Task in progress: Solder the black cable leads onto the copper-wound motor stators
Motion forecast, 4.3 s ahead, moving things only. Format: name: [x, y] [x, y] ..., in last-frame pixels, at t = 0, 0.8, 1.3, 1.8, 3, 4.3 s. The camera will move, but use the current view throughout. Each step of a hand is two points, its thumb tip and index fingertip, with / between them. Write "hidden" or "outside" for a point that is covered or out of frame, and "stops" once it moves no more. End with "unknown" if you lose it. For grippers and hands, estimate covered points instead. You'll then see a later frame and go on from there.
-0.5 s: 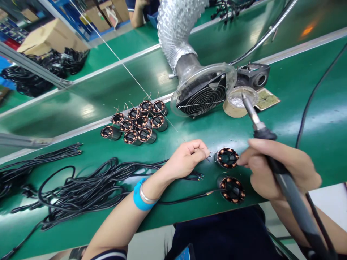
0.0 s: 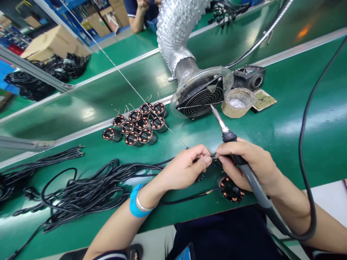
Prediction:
soldering iron: [244, 166] [241, 165] [283, 176] [289, 185] [298, 204] [249, 182]
copper-wound motor stator: [221, 160] [224, 155] [228, 158] [228, 158] [228, 158] [223, 156]
left hand: [214, 156]/[207, 165] [213, 156]/[204, 163] [210, 155]/[205, 162] [209, 157]/[206, 163] [211, 157]/[206, 164] [215, 160]/[209, 173]
right hand: [222, 156]/[217, 154] [220, 155]/[215, 147] [251, 165]/[247, 146] [259, 177]/[249, 169] [266, 189]/[253, 177] [223, 167]/[215, 163]

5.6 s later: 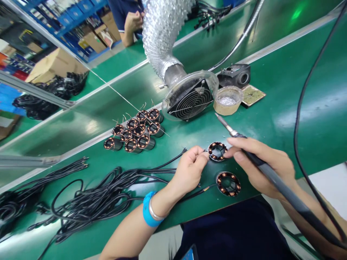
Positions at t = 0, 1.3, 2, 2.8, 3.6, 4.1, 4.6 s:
soldering iron: [263, 168] [280, 194] [283, 190] [238, 158] [236, 165] [240, 158] [223, 155]
copper-wound stator's black power cable: [98, 202] [99, 202] [99, 201] [97, 201] [101, 196] [97, 199] [94, 202]
left hand: [210, 151]/[202, 161] [208, 152]/[201, 162] [209, 152]/[201, 162] [211, 156]/[203, 158] [208, 151]/[204, 156] [204, 151]/[202, 158] [201, 154]/[199, 158]
right hand: [234, 156]/[227, 143] [250, 182]/[237, 172] [252, 177]/[242, 168] [218, 153]/[214, 149] [219, 156]/[211, 155] [216, 154]/[210, 147] [213, 154]/[201, 149]

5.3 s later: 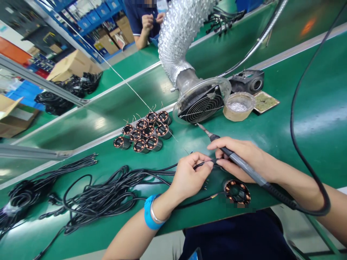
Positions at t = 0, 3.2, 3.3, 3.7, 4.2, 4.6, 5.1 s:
soldering iron: [239, 161] hidden hidden [153, 103] [266, 181] [251, 172] [258, 182]
copper-wound motor stator: hidden hidden [146, 84] [129, 99] stops
copper-wound motor stator: [237, 193] hidden [155, 90] [141, 90] stops
copper-wound motor stator: [121, 142] [121, 142] [121, 142] [122, 142] [117, 161] [226, 162] [222, 181]
copper-wound motor stator: [128, 130] [128, 130] [128, 130] [129, 133] [110, 147] [214, 145] [216, 145]
copper-wound stator's black power cable: [104, 200] hidden [98, 104] [85, 113] stops
left hand: [214, 162]/[212, 165] [75, 126]/[83, 128] [84, 129]/[93, 131] [120, 142]/[130, 133] [120, 156]/[119, 152] [221, 153]/[213, 147] [203, 162]/[210, 160]

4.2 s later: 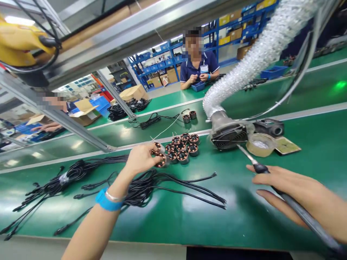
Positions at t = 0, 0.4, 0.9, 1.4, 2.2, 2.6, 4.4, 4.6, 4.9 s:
soldering iron: [283, 195] [274, 200] [281, 210] [269, 207] [267, 207] [267, 207] [270, 207] [275, 208] [283, 211]
copper-wound motor stator: [160, 160] [248, 187] [244, 202] [245, 198] [246, 196] [248, 195] [246, 197] [249, 195] [254, 193]
copper-wound motor stator: [158, 149] [237, 169] stops
left hand: [162, 157]/[160, 155] [244, 178]/[236, 172] [227, 181]/[233, 182] [227, 190]/[227, 193] [238, 200]/[226, 203] [237, 194]/[234, 210] [252, 212]/[255, 219] [231, 217]/[229, 217] [197, 201]/[198, 204]
right hand: [262, 192]/[249, 185] [247, 195]/[256, 178] [251, 212]/[258, 188] [249, 206]/[248, 186] [249, 205]/[246, 187] [249, 204]/[246, 186] [248, 208]/[247, 185] unknown

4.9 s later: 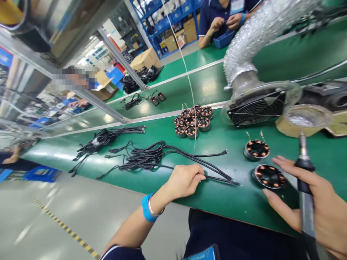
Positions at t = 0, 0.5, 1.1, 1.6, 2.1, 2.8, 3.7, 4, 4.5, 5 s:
soldering iron: [306, 202] [317, 198] [294, 190] [263, 187] [295, 184] [315, 190] outside [346, 208] outside outside
black power cable: [145, 157] [152, 162] [151, 162] [146, 159] [150, 157] [165, 155] [168, 150] stops
left hand: [201, 174]/[201, 177] [245, 167]/[249, 172] [257, 158]/[247, 167] [246, 165]/[247, 172] [258, 163]/[242, 168] [259, 160]/[245, 165] [256, 160]/[247, 165] stops
right hand: [266, 190]/[279, 167] [267, 182]/[283, 170] [258, 166]/[271, 158] [247, 166]/[241, 157] [260, 165]/[257, 159] [277, 168]/[272, 158] [308, 186]/[307, 175] [299, 188]/[293, 174] [301, 197]/[290, 180] [309, 192]/[303, 175]

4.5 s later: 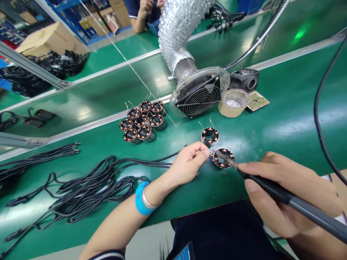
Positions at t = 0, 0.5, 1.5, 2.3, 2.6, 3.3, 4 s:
soldering iron: [285, 196] [289, 191] [243, 170] [293, 183] [290, 183] [301, 197] [306, 197]
left hand: [212, 150]/[206, 158] [211, 151]/[206, 158] [210, 156]/[204, 164] [206, 157]/[205, 167] stops
right hand: [248, 178]/[238, 168] [252, 171]/[247, 162] [219, 160]/[217, 155] [259, 173]/[253, 164] [255, 174]/[249, 168] [264, 183]/[260, 175] [262, 179]/[261, 166]

